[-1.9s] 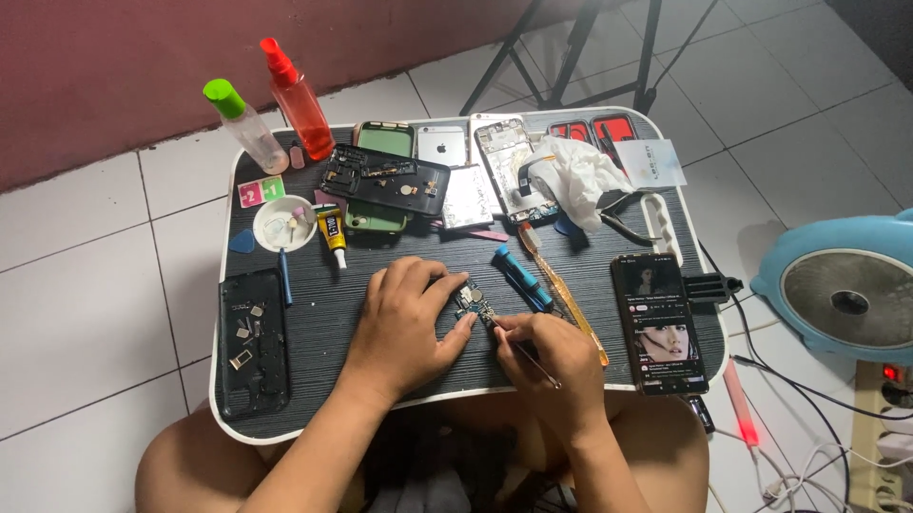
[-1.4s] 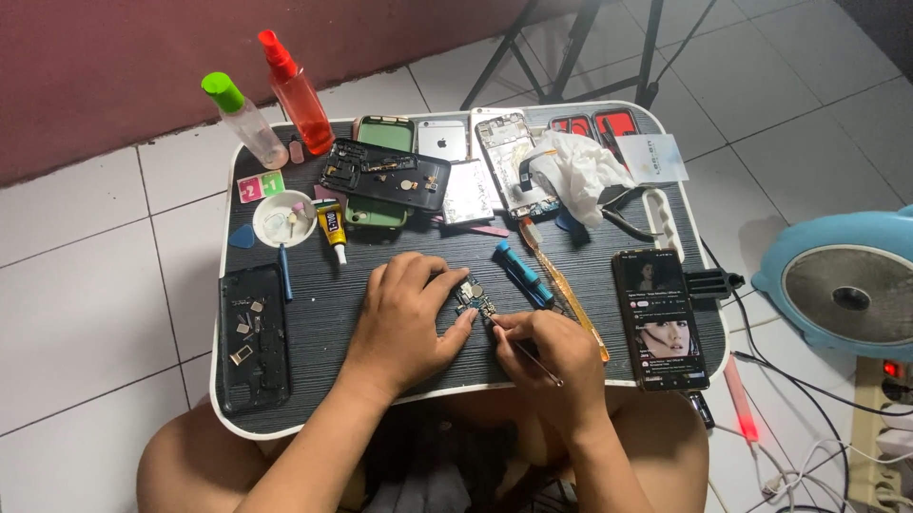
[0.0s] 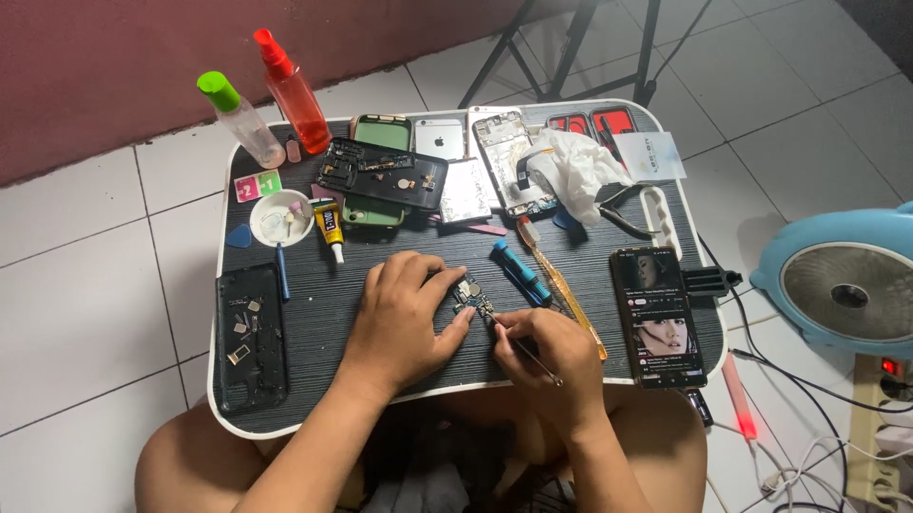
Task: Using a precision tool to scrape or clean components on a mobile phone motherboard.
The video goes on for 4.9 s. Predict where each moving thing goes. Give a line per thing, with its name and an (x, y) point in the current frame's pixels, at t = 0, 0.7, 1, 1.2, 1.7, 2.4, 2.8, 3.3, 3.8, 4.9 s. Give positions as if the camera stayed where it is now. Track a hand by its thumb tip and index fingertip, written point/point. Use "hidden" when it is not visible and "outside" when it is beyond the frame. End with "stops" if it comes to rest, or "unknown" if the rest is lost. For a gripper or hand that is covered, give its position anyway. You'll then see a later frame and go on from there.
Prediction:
right hand: (498, 332)/(514, 341) (497, 334)/(514, 342) (499, 332)/(513, 342) (500, 332)/(514, 342) (501, 333)/(515, 341) (496, 331)/(510, 339) (495, 332)/(510, 337) (498, 329)/(512, 339) (497, 330)/(509, 338) (499, 333)/(502, 327)

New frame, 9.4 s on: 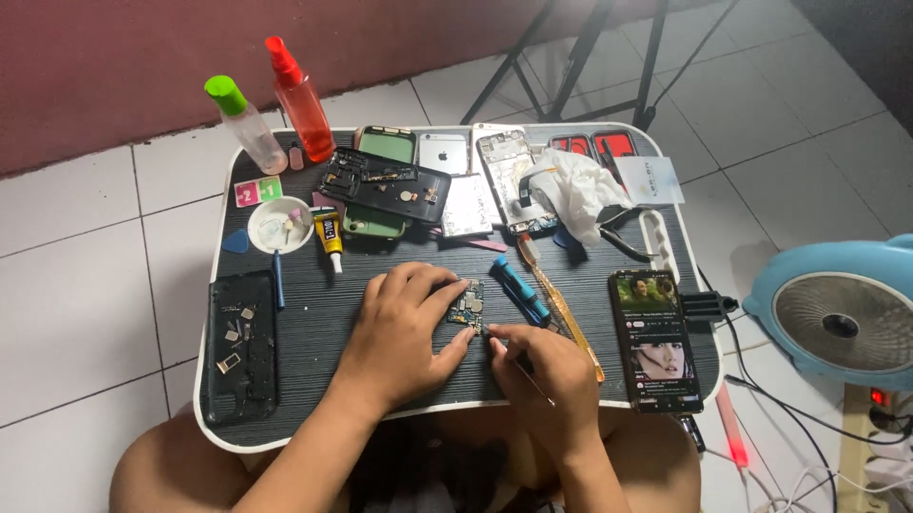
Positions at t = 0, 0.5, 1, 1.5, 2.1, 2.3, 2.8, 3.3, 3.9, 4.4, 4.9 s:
right hand: (495, 344)/(493, 334) (498, 345)/(501, 348) (498, 345)/(509, 356) (497, 346)/(510, 362) (496, 344)/(507, 355) (494, 344)/(496, 333) stops

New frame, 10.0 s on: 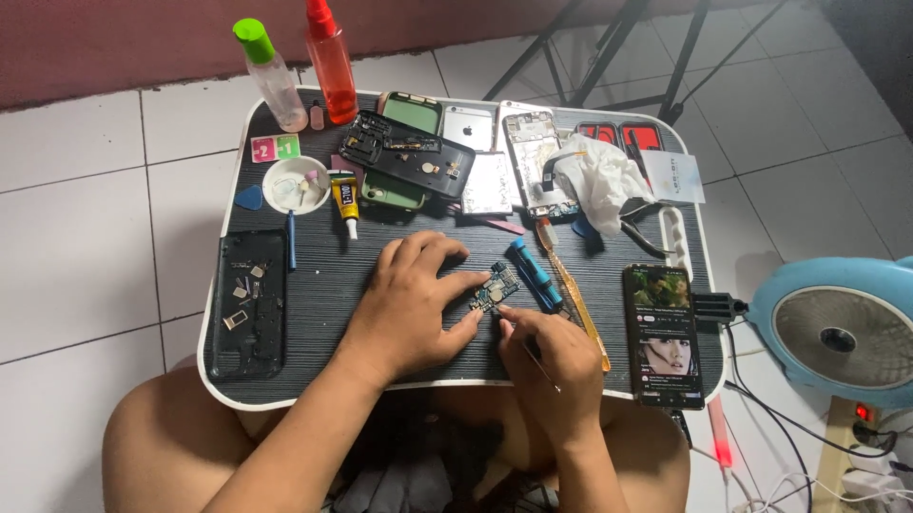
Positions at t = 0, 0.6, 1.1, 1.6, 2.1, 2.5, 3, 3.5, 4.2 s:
right hand: (503, 327)/(500, 315) (503, 326)/(510, 335) (501, 324)/(503, 318) (499, 324)/(499, 309) (500, 325)/(500, 310) (500, 325)/(502, 322) (499, 326)/(499, 317) stops

